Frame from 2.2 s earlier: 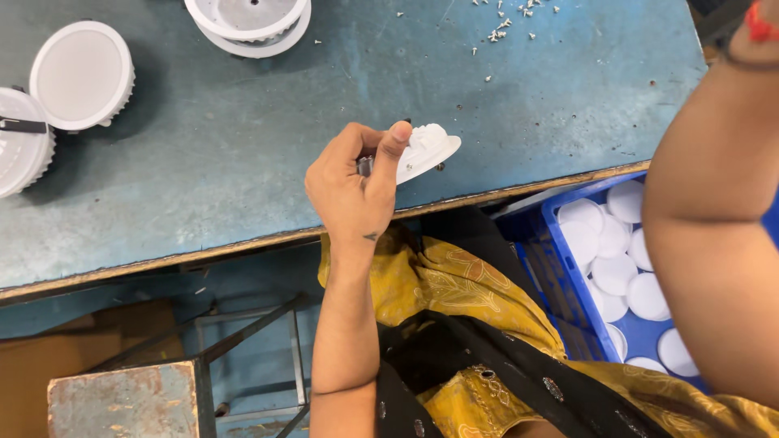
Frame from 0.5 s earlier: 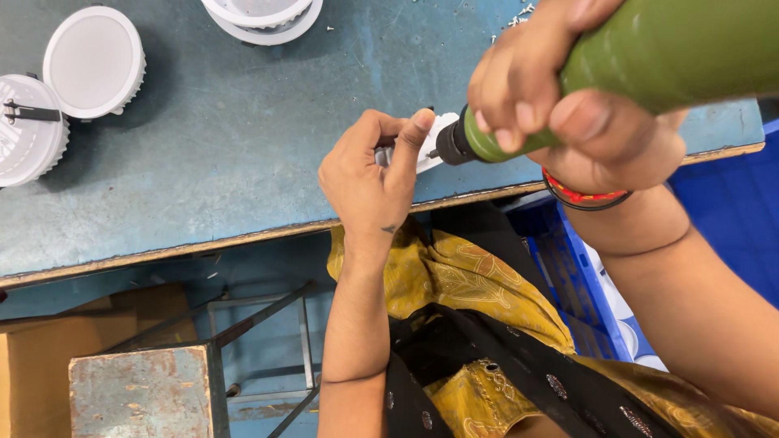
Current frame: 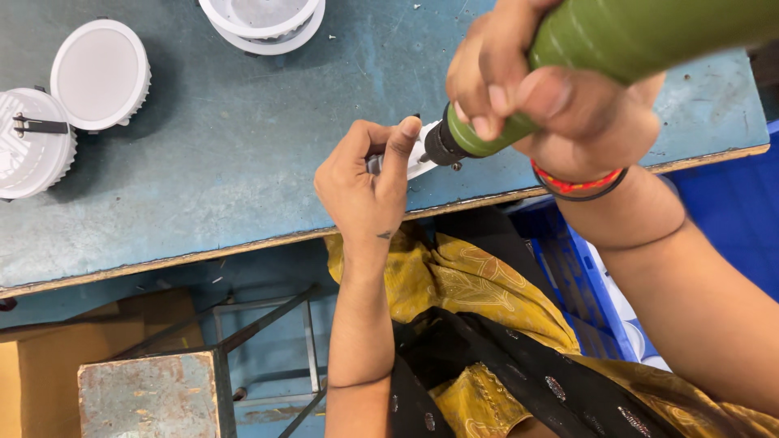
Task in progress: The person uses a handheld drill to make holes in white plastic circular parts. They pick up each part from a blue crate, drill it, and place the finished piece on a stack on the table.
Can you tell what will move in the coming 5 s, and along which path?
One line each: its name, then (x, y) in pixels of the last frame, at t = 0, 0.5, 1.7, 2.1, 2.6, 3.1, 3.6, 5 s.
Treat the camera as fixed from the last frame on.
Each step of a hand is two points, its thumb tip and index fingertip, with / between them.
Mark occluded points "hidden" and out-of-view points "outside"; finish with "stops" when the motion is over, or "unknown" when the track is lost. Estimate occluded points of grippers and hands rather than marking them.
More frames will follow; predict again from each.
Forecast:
green electric screwdriver: (590, 55) (576, 17) hidden hidden hidden hidden hidden outside
white round lamp housing: (416, 151) (428, 146) (396, 152) (363, 145) (251, 162) outside outside outside
white diffuser disc: hidden hidden (459, 276) (459, 301) (701, 249) hidden hidden hidden
left hand: (416, 118)/(398, 140) (421, 117)/(402, 138) (378, 143)/(357, 143) (346, 146)/(314, 141) (195, 209)/(203, 171) outside outside (284, 28)/(236, 10)
right hand: (539, 91)/(532, 47) (645, 20)/(653, 1) (532, 118)/(537, 120) (447, 309)/(447, 253) (664, 239)/(678, 233) (595, 271)/(620, 267) (613, 254)/(619, 248) (322, 88)/(324, 36)

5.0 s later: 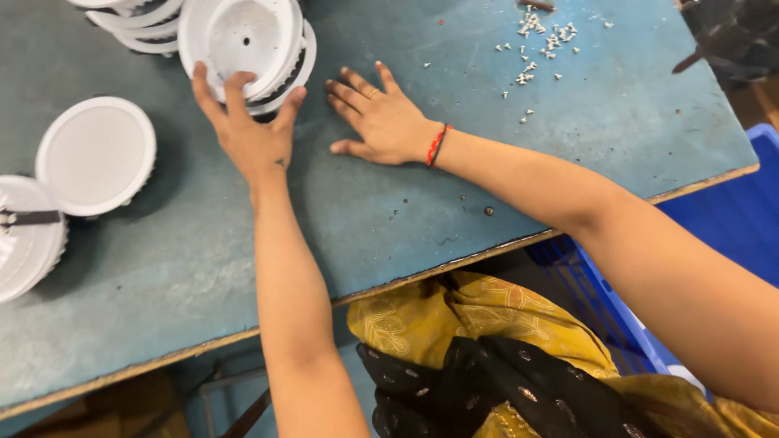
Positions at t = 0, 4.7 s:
left hand: (302, 94)/(253, 81) (250, 93)/(212, 72)
right hand: (342, 147)/(339, 98) (549, 29)/(519, 23)

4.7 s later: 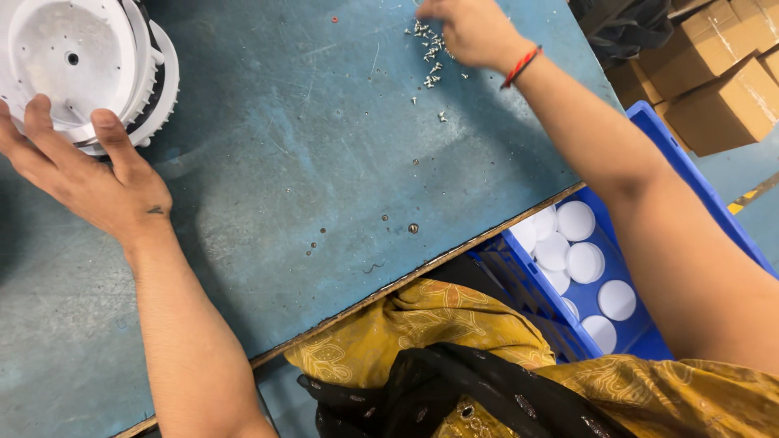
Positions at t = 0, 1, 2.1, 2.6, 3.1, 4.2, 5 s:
pile of small screws: (431, 49) (437, 70) (438, 41) stops
left hand: (105, 126)/(45, 101) (102, 120)/(37, 105) (94, 122)/(37, 105) (92, 128)/(37, 110) (89, 124)/(35, 106) (94, 126)/(37, 98) outside
right hand: (450, 28)/(420, 22) (458, 196)/(434, 149) (437, 58)/(427, 23) unknown

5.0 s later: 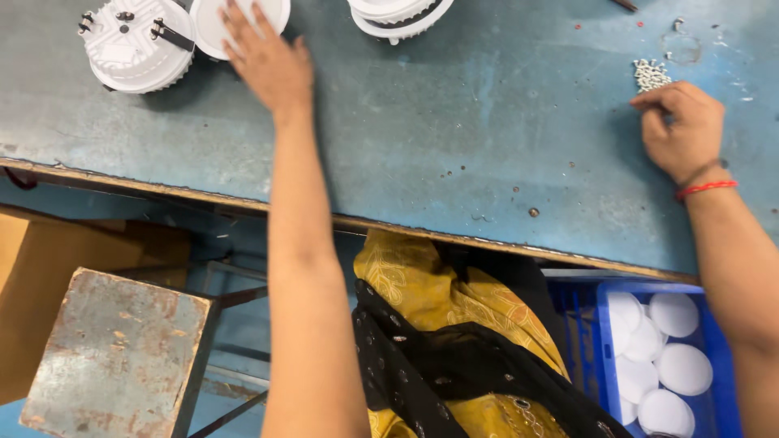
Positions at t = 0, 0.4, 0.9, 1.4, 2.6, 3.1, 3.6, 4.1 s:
green electric screwdriver: outside outside outside hidden hidden hidden hidden (765, 165)
white round lamp housing: (240, 17) (306, 65) (502, 149) (528, 170) (565, 159) (571, 145) (584, 163) (589, 186)
white diffuser disc: (240, 15) (306, 62) (501, 147) hidden hidden hidden hidden hidden
left hand: (301, 26)/outside (333, 93)/(320, 66) (553, 211)/(544, 179) (545, 195)/(538, 139) (581, 169)/(568, 131) (606, 134)/(570, 119) (603, 161)/(580, 139) (602, 172)/(596, 153)
right hand: (657, 110)/(637, 107) (651, 111)/(633, 106) (522, 140)/(526, 107) (522, 183)/(534, 151) (581, 167)/(603, 135) unknown

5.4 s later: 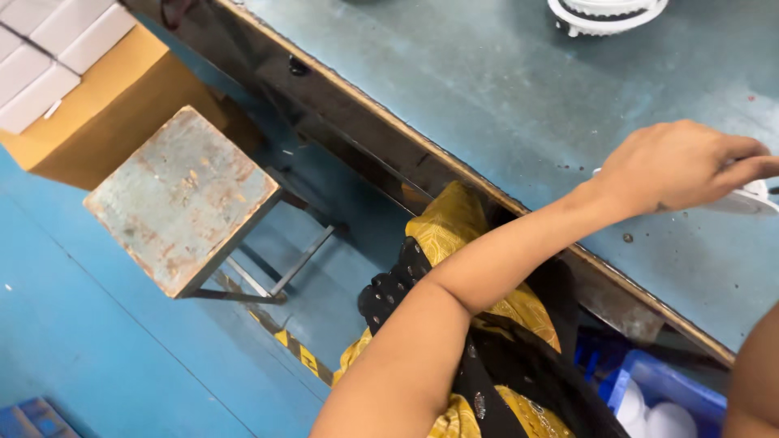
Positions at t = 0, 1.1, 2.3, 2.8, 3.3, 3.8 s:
white round lamp housing: (730, 195) (690, 184) (636, 209) (620, 214) (653, 218) (670, 220)
left hand: (774, 168)/(768, 162) (686, 160)/(674, 150) (658, 185)/(644, 171) (651, 211)/(647, 184) (678, 198)/(638, 195) (698, 203)/(666, 197)

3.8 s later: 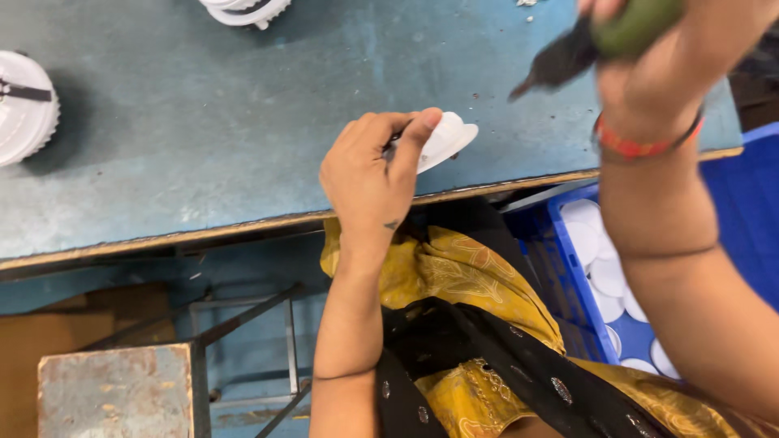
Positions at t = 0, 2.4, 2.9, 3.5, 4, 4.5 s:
white round lamp housing: (433, 141) (434, 123) (431, 111) (427, 122) (443, 132) (421, 152)
white diffuser disc: hidden (448, 139) (430, 171) (630, 268) hidden hidden
left hand: (433, 116)/(417, 123) (450, 94)/(413, 99) (437, 84)/(406, 89) (433, 102)/(403, 97) (457, 126)/(423, 112) (447, 140)/(403, 140)

